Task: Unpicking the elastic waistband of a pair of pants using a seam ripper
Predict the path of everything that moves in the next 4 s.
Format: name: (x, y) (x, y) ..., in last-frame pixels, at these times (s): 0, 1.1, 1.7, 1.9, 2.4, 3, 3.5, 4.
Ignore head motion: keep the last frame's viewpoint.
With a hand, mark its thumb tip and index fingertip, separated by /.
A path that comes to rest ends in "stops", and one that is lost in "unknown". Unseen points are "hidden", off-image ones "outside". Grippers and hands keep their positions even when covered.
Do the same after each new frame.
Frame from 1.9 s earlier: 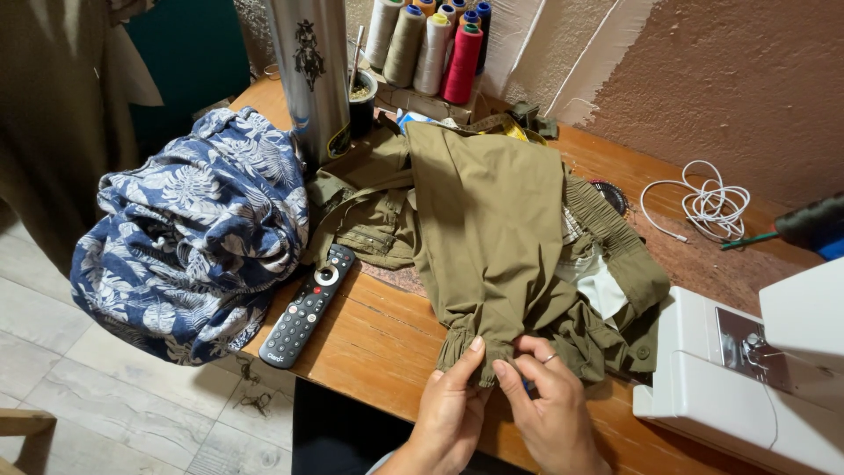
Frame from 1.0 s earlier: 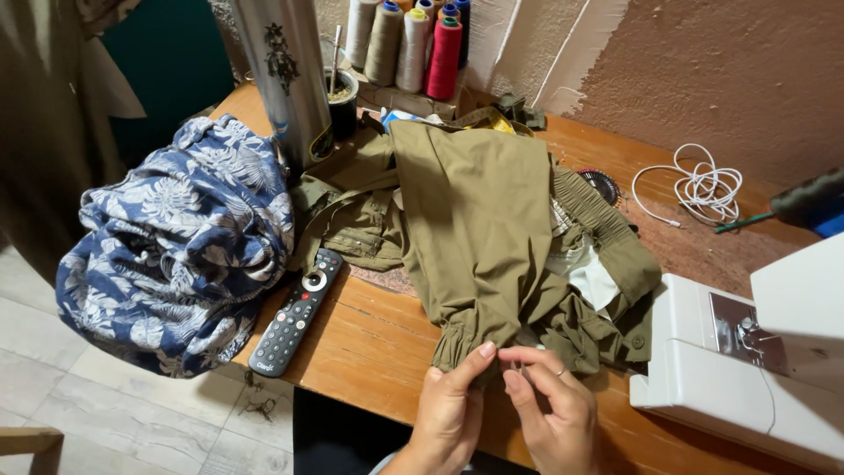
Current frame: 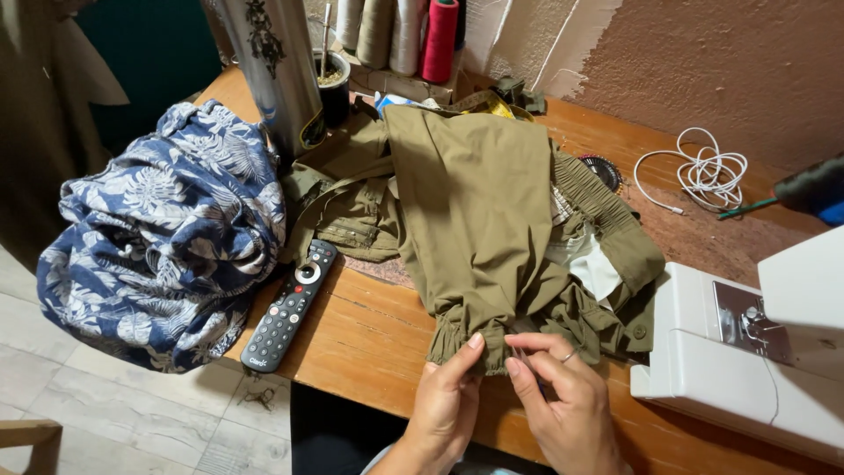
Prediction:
blue-handled thread snips: (534, 376) (542, 395) (543, 396) (544, 397) (542, 394) stops
left hand: (481, 338)/(487, 322) (497, 352)/(498, 326) (501, 353)/(501, 331) (501, 353)/(501, 332) (497, 350)/(499, 328) (499, 352)/(501, 329) (501, 352)/(504, 332) (496, 348)/(498, 326)

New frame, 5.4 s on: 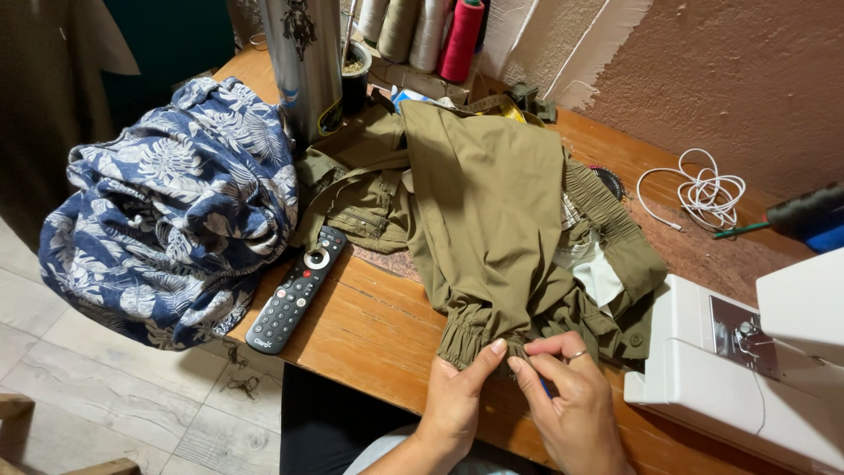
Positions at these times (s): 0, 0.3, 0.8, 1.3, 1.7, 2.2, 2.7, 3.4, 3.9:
blue-handled thread snips: (543, 384) (544, 384) (552, 400) (558, 378) (548, 369) (605, 382) (583, 391) (604, 403) (602, 404)
left hand: (503, 343)/(502, 316) (503, 343)/(502, 321) (490, 332)/(494, 316) (461, 316)/(484, 312) (488, 336)/(502, 329) (480, 338)/(491, 334) (481, 338)/(490, 334) (471, 335)/(479, 332) (472, 335)/(474, 337)
right hand: (516, 362)/(523, 375) (516, 360)/(520, 358) (542, 359)/(525, 354) (500, 371)/(524, 350) (521, 354)/(529, 351) (563, 347)/(575, 356) (539, 357)/(553, 363) (555, 363)/(571, 367) (554, 364)/(570, 367)

